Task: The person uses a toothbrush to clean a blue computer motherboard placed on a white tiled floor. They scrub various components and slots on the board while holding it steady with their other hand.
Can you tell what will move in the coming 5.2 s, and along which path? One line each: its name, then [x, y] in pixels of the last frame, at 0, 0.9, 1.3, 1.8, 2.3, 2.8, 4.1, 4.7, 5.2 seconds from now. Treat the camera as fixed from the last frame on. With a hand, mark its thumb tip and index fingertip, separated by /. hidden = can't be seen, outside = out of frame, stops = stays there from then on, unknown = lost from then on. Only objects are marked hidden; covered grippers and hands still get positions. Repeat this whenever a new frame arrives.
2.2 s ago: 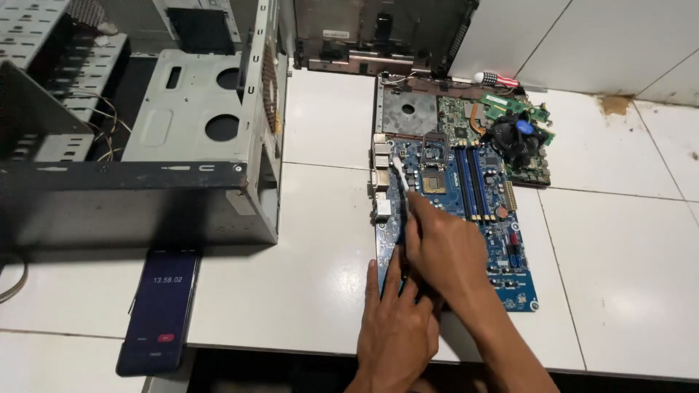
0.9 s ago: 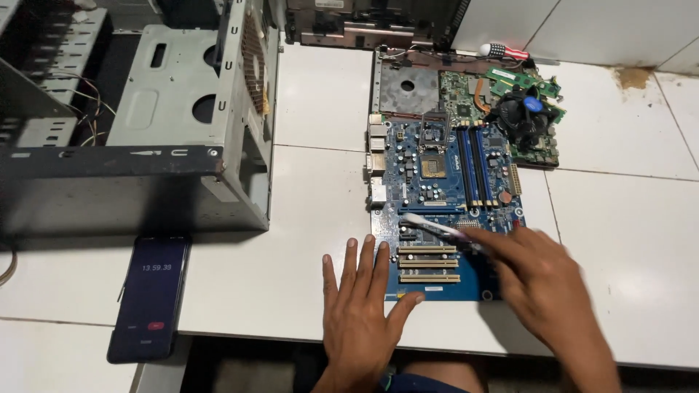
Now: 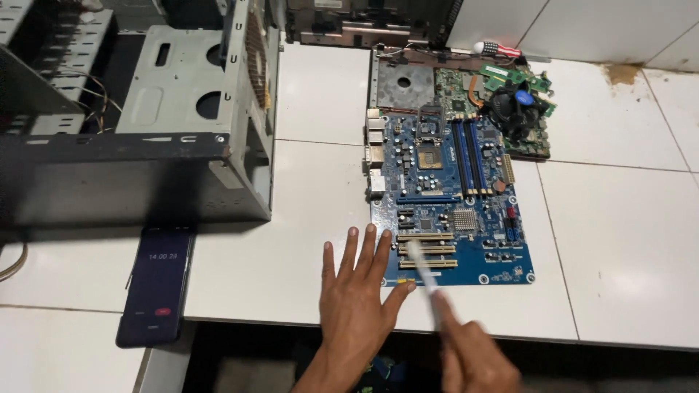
white and purple toothbrush: [431, 287] [464, 283] [412, 282] [437, 295] [398, 270] [397, 272] [477, 239] [466, 216] [512, 212]
left hand: [415, 282]/[388, 232] [402, 285]/[387, 237] [400, 281]/[384, 235] [402, 280]/[387, 233] [393, 278]/[385, 232] [394, 282]/[372, 227] [401, 280]/[371, 226] stops
right hand: [446, 334]/[437, 291] [475, 326]/[472, 289] [430, 319]/[418, 288] [443, 353]/[449, 297] [391, 311]/[396, 287] [399, 311]/[405, 273] [521, 279]/[494, 236] [503, 222]/[472, 209] [549, 224]/[530, 212]

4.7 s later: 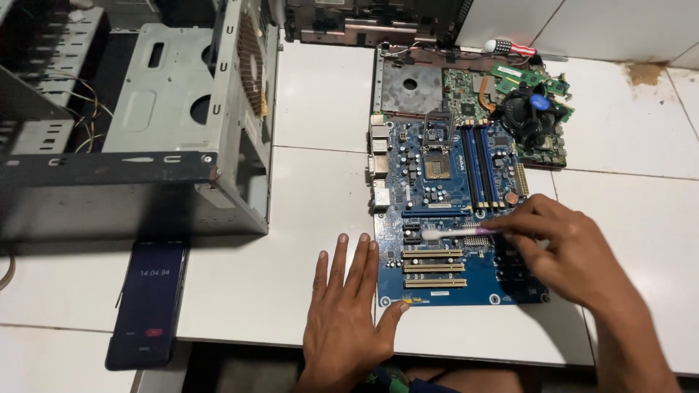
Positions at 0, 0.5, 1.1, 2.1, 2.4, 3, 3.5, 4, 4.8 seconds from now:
white and purple toothbrush: [476, 231] [526, 227] [557, 248] [536, 305] [519, 298] [525, 319] [546, 313] [548, 324] [550, 301]
right hand: [516, 239]/[483, 224] [566, 241]/[545, 227] [597, 272]/[572, 251] [539, 343]/[538, 303] [532, 333]/[526, 304] [527, 348]/[533, 323] [545, 347]/[556, 315] [556, 353]/[557, 332] [564, 343]/[561, 305]

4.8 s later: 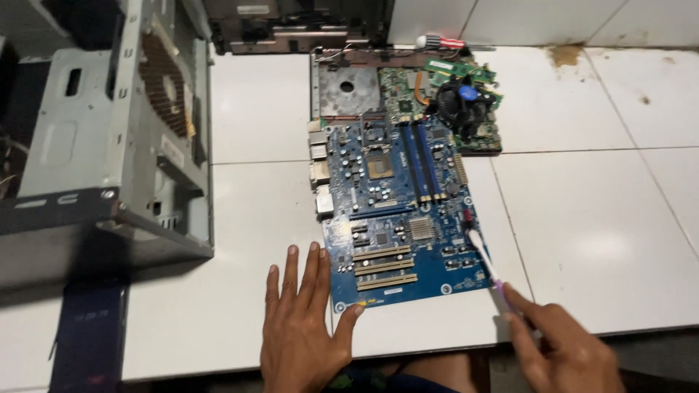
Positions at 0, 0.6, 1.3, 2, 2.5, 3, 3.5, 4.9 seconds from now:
white and purple toothbrush: [497, 283] [485, 205] [518, 207] [531, 235] [521, 296] [500, 297] [463, 287] [419, 271]
right hand: [513, 321]/[507, 285] [508, 204]/[490, 198] [547, 214]/[528, 199] [553, 246]/[539, 229] [544, 303]/[524, 288] [519, 315]/[513, 294] [480, 301]/[472, 288] [420, 296]/[418, 278]

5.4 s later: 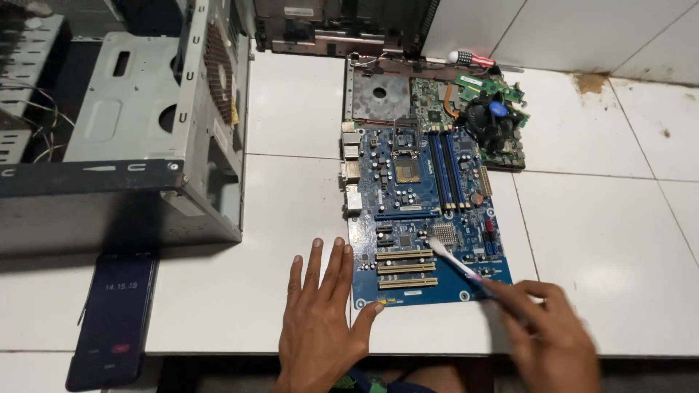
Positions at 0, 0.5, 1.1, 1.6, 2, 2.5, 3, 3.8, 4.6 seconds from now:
white and purple toothbrush: [476, 278] [496, 249] [506, 239] [495, 214] [466, 215] [472, 216] [500, 243] [469, 251] [432, 225]
right hand: [507, 314]/[488, 281] [520, 265]/[510, 246] [535, 255]/[521, 237] [521, 225]/[506, 211] [489, 223]/[474, 205] [496, 224]/[480, 209] [526, 261]/[513, 243] [495, 261]/[479, 247] [455, 234]/[440, 222]

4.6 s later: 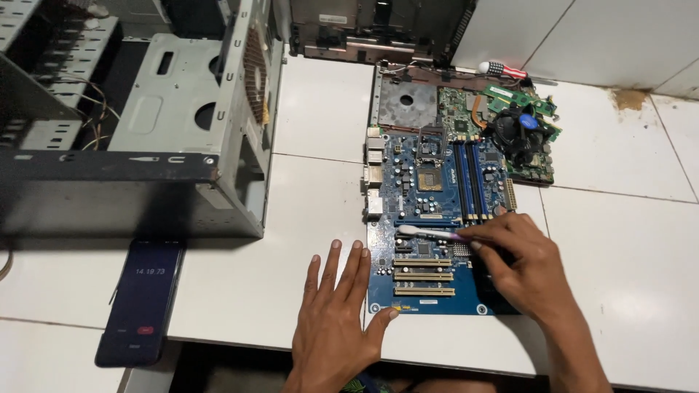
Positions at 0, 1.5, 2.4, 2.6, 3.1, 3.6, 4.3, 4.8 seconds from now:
white and purple toothbrush: [452, 236] [459, 276] [430, 309] [454, 305] [454, 319] [394, 329] [467, 315] [486, 342]
left hand: [395, 308]/[367, 249] [396, 308]/[368, 249] [395, 308]/[368, 250] [396, 309]/[367, 248] [395, 302]/[365, 245] [386, 310]/[366, 252] [410, 312]/[379, 252] [410, 314]/[382, 253]
right hand: [476, 246]/[461, 233] [499, 301]/[470, 275] [439, 353]/[435, 311] [455, 343]/[454, 308] [453, 357]/[456, 322] [400, 380]/[398, 325] [473, 353]/[477, 308] [488, 374]/[492, 340]

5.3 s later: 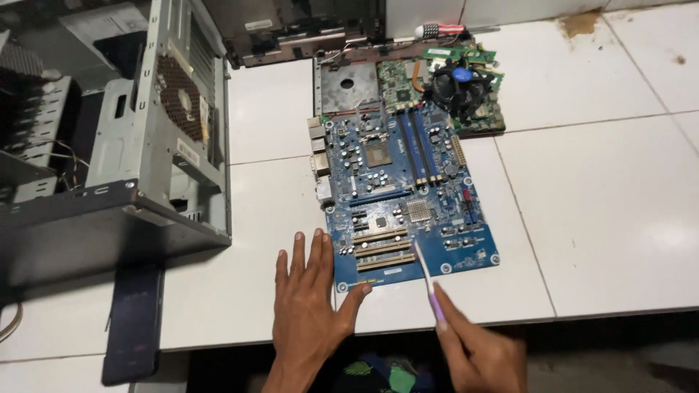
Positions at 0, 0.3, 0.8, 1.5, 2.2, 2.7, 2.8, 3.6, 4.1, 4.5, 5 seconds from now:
white and purple toothbrush: [431, 290] [431, 301] [399, 300] [392, 315] [360, 300] [444, 292] [425, 272] [468, 274] [474, 271] [461, 269] [434, 274]
left hand: [368, 287]/[327, 235] [366, 284]/[325, 233] [364, 282]/[322, 233] [361, 283]/[320, 234] [337, 291]/[317, 235] [349, 295]/[334, 232] [370, 289]/[362, 233] [379, 276]/[368, 232] stops
right hand: [442, 324]/[439, 288] [438, 342]/[442, 292] [424, 327]/[431, 284] [404, 359]/[397, 314] [374, 333]/[363, 292] [453, 323]/[451, 282] [438, 307]/[429, 270] [483, 309]/[471, 270] [488, 305]/[479, 263] [471, 301]/[463, 265] [445, 306]/[431, 271]

